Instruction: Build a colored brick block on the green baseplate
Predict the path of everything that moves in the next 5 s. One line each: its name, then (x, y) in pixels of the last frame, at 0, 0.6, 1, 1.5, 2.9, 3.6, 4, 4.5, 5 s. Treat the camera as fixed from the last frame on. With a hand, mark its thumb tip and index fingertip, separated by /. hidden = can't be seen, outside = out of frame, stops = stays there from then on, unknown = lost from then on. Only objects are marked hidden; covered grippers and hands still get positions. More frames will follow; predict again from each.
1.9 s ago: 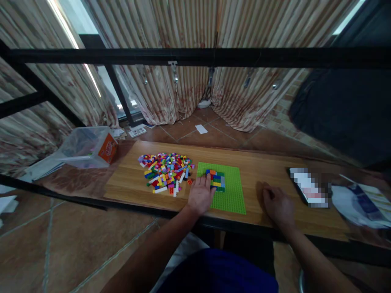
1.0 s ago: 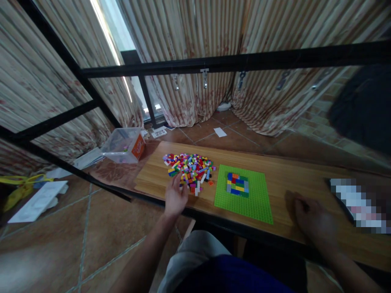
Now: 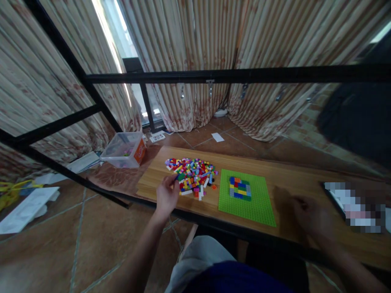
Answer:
dark green brick: (180, 177) (231, 216) (228, 224) (227, 226) (220, 190) (255, 198) (260, 192) (267, 201) (289, 199)
blue brick: hidden (223, 220) (223, 225) (222, 219) (210, 183) stops
yellow brick: hidden hidden hidden hidden (180, 179) (209, 190) (222, 194) (233, 185) (238, 181)
left hand: (176, 181)/(178, 176) (223, 220)/(227, 214) (221, 227)/(226, 221) (219, 220)/(220, 216) (181, 180)/(180, 178) (208, 193)/(210, 187) (221, 198)/(224, 193) (233, 188)/(232, 184) (239, 184)/(235, 179)
right hand: (291, 198)/(291, 199) (229, 214)/(225, 207) (227, 220)/(221, 216) (228, 218)/(221, 216) (214, 192)/(213, 185) (252, 201)/(253, 198) (257, 195)/(255, 190) (264, 204)/(263, 198) (286, 200)/(292, 198)

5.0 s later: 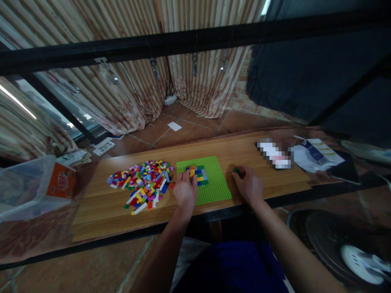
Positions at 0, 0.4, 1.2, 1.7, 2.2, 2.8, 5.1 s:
left hand: (194, 176)/(190, 171) (195, 177)/(189, 171) (194, 185)/(193, 175) stops
right hand: (235, 172)/(239, 168) (210, 172)/(207, 172) (196, 172)/(193, 174) (196, 176)/(193, 178) (195, 177)/(192, 178) (236, 171)/(238, 164) (236, 173)/(238, 172)

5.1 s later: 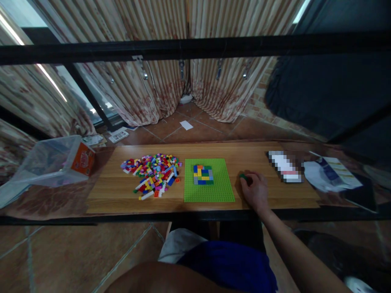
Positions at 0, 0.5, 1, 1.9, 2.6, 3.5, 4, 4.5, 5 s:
dark green brick: (243, 175) (242, 176) (224, 169) (216, 164) (210, 167) stops
right hand: (243, 178)/(244, 177) (243, 178)/(244, 176) (225, 174)/(226, 170) (214, 167)/(212, 162) (210, 170)/(208, 166) (210, 171)/(207, 168) (224, 166)/(220, 161) (246, 177)/(244, 175) (246, 177)/(244, 175)

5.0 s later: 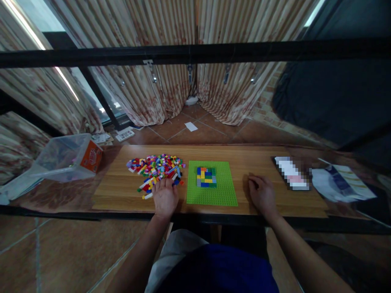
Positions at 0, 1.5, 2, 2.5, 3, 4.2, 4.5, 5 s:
red-orange brick: hidden (163, 195) (176, 190) (190, 184) (169, 192) hidden hidden hidden
left hand: (174, 186)/(173, 184) (163, 199)/(165, 191) (158, 192)/(161, 187) (190, 181)/(189, 180) (169, 194)/(171, 191) (154, 193)/(155, 185) (144, 192)/(144, 187) (149, 189)/(150, 185)

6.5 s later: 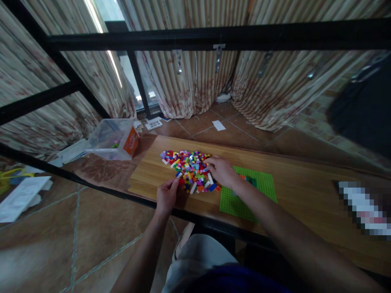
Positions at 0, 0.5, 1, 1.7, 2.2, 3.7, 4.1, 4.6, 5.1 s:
red brick: hidden hidden (202, 168) (259, 178) (249, 176) stops
right hand: (208, 166)/(202, 165) (202, 170)/(200, 168) (202, 171)/(201, 169) (258, 182)/(255, 179) (251, 180)/(245, 173) (249, 181)/(245, 173) (247, 180)/(243, 176) (248, 179)/(245, 176) (249, 176)/(246, 172)

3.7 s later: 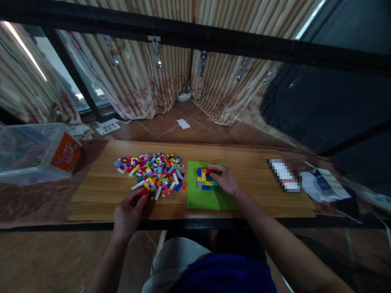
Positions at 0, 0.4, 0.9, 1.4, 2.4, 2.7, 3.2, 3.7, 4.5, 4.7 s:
red-orange brick: (145, 192) (144, 192) (145, 192) (145, 192) (145, 191) (143, 192) (183, 191) (191, 195) hidden hidden
left hand: (146, 195)/(144, 191) (146, 195)/(145, 190) (146, 195)/(145, 190) (146, 195)/(145, 190) (147, 195)/(145, 190) (145, 195)/(144, 190) (185, 195)/(181, 190) (192, 199)/(191, 196) (164, 196)/(162, 189) (165, 193)/(164, 189)
right hand: (211, 174)/(206, 168) (209, 174)/(206, 171) (209, 172)/(208, 171) (210, 170)/(208, 167) (208, 170)/(207, 172) (211, 166)/(208, 168) (252, 180)/(247, 178) (255, 185)/(250, 184) stops

